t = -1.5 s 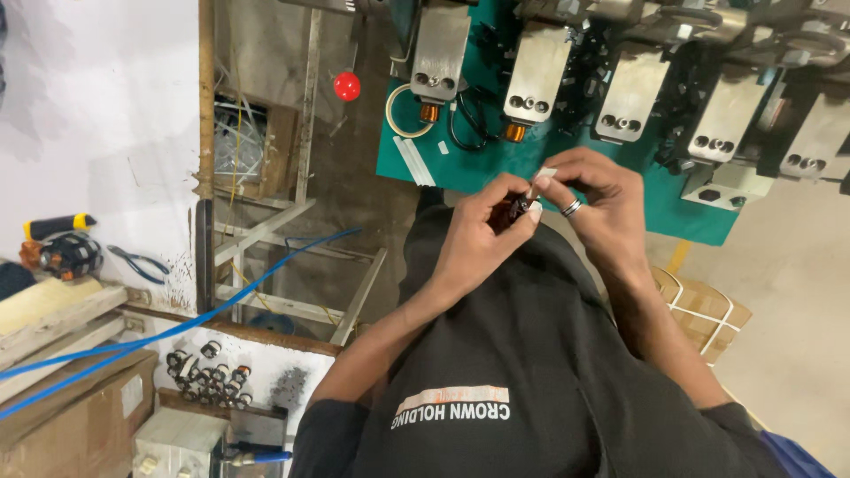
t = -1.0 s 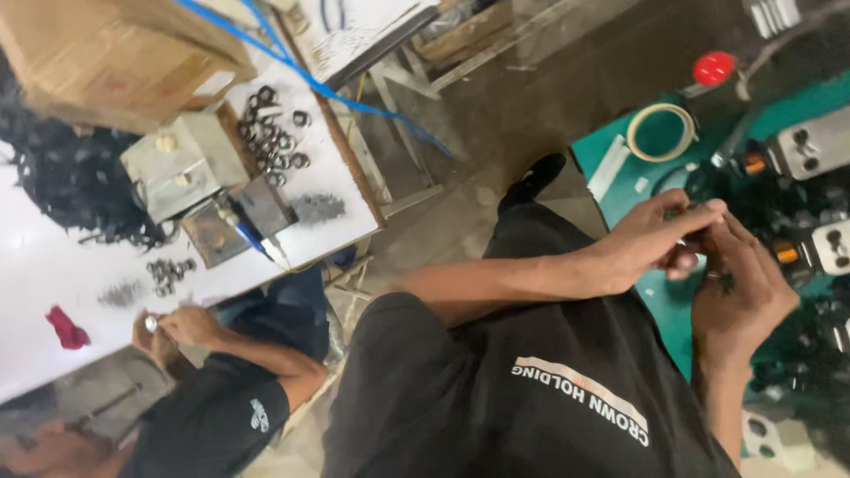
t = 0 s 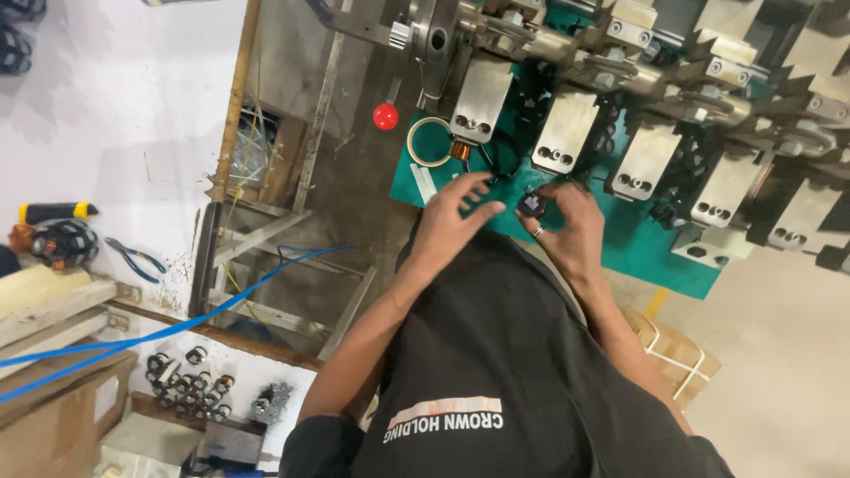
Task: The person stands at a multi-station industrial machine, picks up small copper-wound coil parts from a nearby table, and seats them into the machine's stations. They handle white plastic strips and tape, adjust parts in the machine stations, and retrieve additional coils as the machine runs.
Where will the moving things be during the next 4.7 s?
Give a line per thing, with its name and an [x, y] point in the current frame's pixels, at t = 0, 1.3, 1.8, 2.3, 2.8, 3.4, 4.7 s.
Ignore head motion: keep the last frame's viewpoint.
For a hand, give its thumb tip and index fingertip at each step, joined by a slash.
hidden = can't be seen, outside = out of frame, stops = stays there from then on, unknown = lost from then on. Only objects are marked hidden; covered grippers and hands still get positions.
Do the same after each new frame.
copper-wound coil on black bobbin: [533, 204] [555, 264] [472, 228] [332, 188] [418, 213] [480, 233] [309, 277]
white tape strip: [428, 182] [428, 182] [428, 182] [433, 214] [433, 220] [488, 235] hidden
left hand: [497, 212]/[485, 183] [525, 274]/[536, 240] [459, 248]/[458, 204] [323, 212]/[322, 196] [446, 240]/[446, 217] [489, 250]/[488, 226] [320, 280]/[311, 276]
right hand: [524, 217]/[542, 195] [531, 301]/[509, 291] [480, 227]/[475, 224] [444, 235]/[442, 240] [468, 248]/[475, 255] [519, 267]/[530, 279] [467, 234]/[453, 218]

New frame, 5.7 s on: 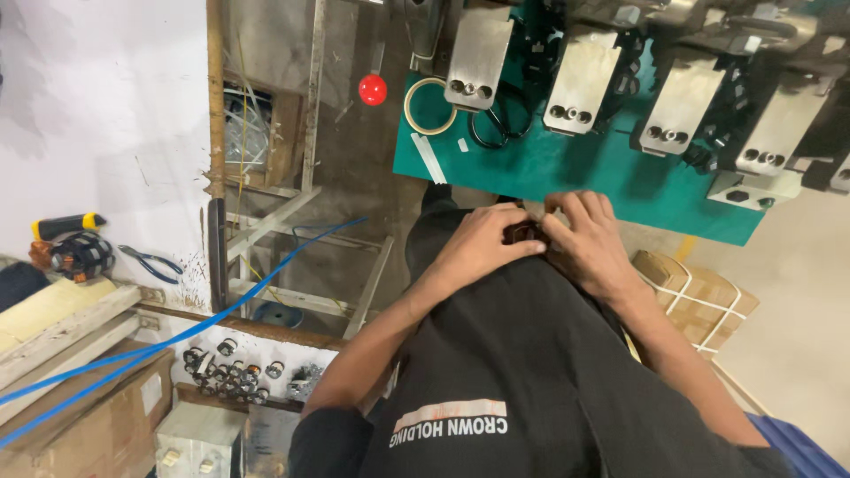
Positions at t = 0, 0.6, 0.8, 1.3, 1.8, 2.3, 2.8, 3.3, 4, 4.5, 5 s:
copper-wound coil on black bobbin: [522, 234] [500, 211] [507, 212] [529, 221] [536, 210] [525, 218] [536, 228] [509, 236] [329, 179] [447, 185] [498, 177]
white tape strip: [433, 159] [433, 159] [433, 159] [433, 159] [433, 159] [433, 159] [433, 159] [433, 159] [441, 174] [476, 205] hidden
left hand: [541, 246]/[532, 223] [496, 227]/[490, 191] [503, 227]/[500, 189] [516, 234]/[514, 180] [505, 220]/[517, 189] [515, 239]/[520, 197] [525, 241]/[530, 207] [506, 250]/[501, 194] [329, 194]/[327, 177] [455, 196]/[458, 176] [509, 192]/[503, 188]
right hand: [541, 251]/[545, 227] [540, 221]/[532, 224] [582, 223]/[572, 228] [642, 190]/[626, 210] [546, 220]/[527, 195] [533, 257]/[532, 252] [545, 214]/[537, 203] [526, 215]/[514, 205] [453, 192]/[454, 195] [496, 223]/[507, 232] [527, 181]/[516, 160]

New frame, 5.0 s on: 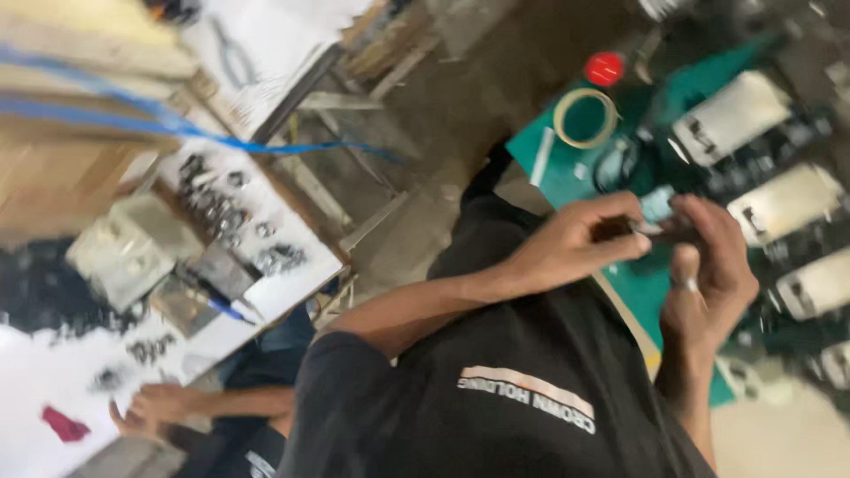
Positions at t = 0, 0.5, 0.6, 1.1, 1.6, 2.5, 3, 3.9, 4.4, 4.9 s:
copper-wound coil on black bobbin: [647, 226] [564, 208] [483, 179] [277, 225] hidden hidden hidden hidden hidden hidden
pile of taped coils: [218, 199] [218, 199] [218, 199] [218, 199] [195, 176] [212, 186] stops
bunch of black plastic bobbins: hidden hidden hidden hidden hidden hidden hidden hidden [591, 228] [603, 263]
black plastic bobbin: hidden hidden hidden hidden hidden hidden hidden [725, 357] [800, 445] [838, 466]
left hand: [647, 245]/[639, 237] [553, 187]/[562, 185] [471, 179]/[467, 178] [292, 208]/[239, 251] [241, 159]/[191, 200] [464, 189]/[444, 153] [655, 182]/[715, 166] [665, 164]/[680, 156] [624, 214]/[617, 235] [631, 250]/[623, 271]
right hand: [663, 247]/[670, 224] [554, 214]/[555, 193] [548, 228]/[532, 194] [577, 228]/[559, 189] [580, 220]/[557, 184] [583, 307]/[583, 288] [636, 327]/[636, 313] [689, 341]/[689, 331] [734, 409]/[729, 395] [778, 429]/[762, 409]

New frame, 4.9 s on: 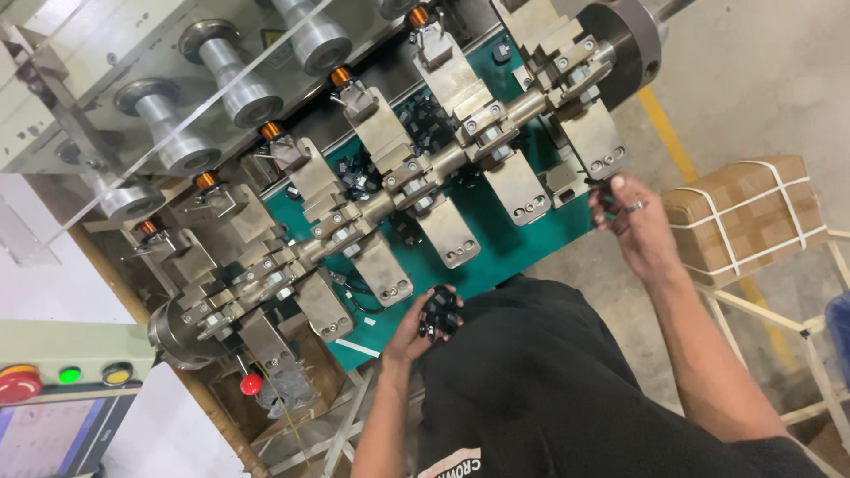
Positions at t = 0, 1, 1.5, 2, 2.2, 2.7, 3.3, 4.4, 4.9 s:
bunch of black plastic bobbins: [440, 313] [496, 299] [484, 311] [484, 313] [463, 324] [458, 319] [455, 345] [408, 339] [364, 361]
black plastic bobbin: hidden [491, 265] [538, 230] [534, 224] stops
black plastic bobbin: hidden hidden hidden [484, 280] [480, 277] [474, 263] [474, 272] [463, 268] [463, 268]
black plastic bobbin: hidden hidden hidden hidden hidden hidden hidden [379, 358] [364, 344]
left hand: [430, 290]/[454, 291] [497, 265]/[509, 268] [453, 267]/[498, 292] [465, 272]/[493, 282] [460, 291]/[473, 287] [452, 297]/[465, 292] [442, 324]/[454, 314] [431, 340]/[406, 334] [348, 334]/[364, 334]
right hand: [612, 186]/[593, 193] [508, 272]/[497, 252] [550, 222]/[534, 238] [496, 286]/[492, 265] [491, 281]/[480, 275] [491, 258]/[490, 255] [480, 256]/[475, 252] [422, 342]/[413, 320] [406, 330]/[400, 318]

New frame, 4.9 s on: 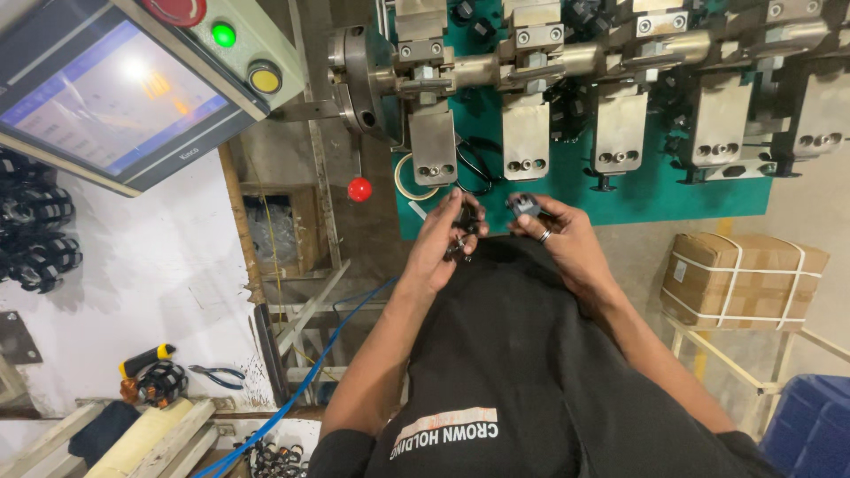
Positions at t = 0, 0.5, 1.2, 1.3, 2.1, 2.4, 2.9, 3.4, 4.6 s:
roll of white tape: [417, 177] [417, 177] [417, 177] [417, 177] [412, 175] [425, 193] [469, 242] [473, 266] [488, 263]
black plastic bobbin: [523, 206] [517, 189] stops
left hand: [462, 196]/[473, 205] [485, 241]/[478, 195] [437, 241]/[441, 232] [447, 230]/[438, 212] [428, 199]/[412, 185] [439, 200]/[438, 199] [457, 231]/[453, 224] [430, 199]/[419, 196] [448, 210]/[446, 208]
right hand: [519, 222]/[512, 208] [509, 218]/[491, 213] [453, 199]/[440, 192] [455, 243]/[449, 208] [487, 192]/[479, 188] [486, 187]/[477, 183] [476, 243]/[471, 246] [471, 241]/[466, 243] [484, 240]/[482, 242]

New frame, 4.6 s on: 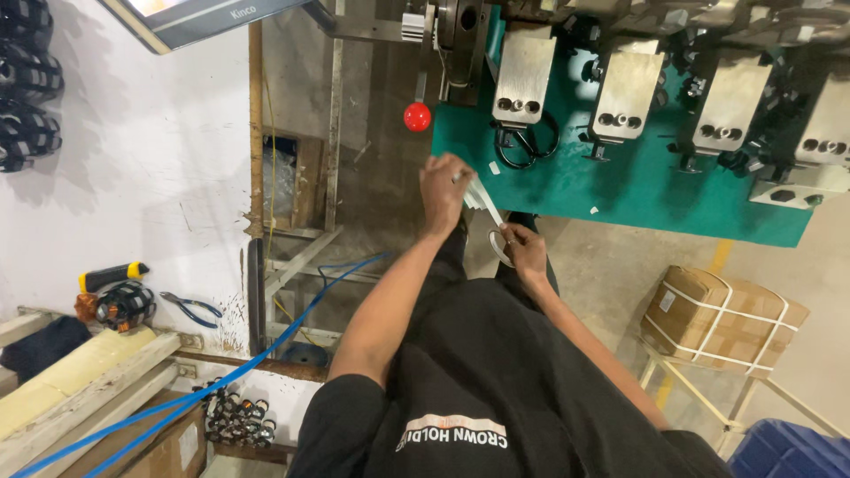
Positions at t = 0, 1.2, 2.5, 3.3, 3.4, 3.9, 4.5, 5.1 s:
roll of white tape: [505, 247] [507, 244] [539, 263] [556, 226] [552, 228] [548, 231] [542, 237] [539, 236]
white tape strip: [485, 198] [471, 180] stops
small white tape scrap: [494, 167] [494, 167] [494, 167] [494, 169] [494, 169] [494, 170] [382, 185] hidden
left hand: [475, 184]/[473, 182] [476, 218]/[480, 190] [507, 247]/[505, 227] [485, 170]/[491, 163] [482, 174]/[489, 166] [489, 167]/[495, 159] [387, 176]/[383, 179] [285, 201]/[281, 193]
right hand: [502, 225]/[498, 227] [507, 219]/[505, 220] [549, 234]/[543, 233] [553, 224]/[563, 199] [548, 228]/[558, 203] [544, 233]/[558, 205] [542, 238]/[556, 211] [537, 234]/[543, 210]

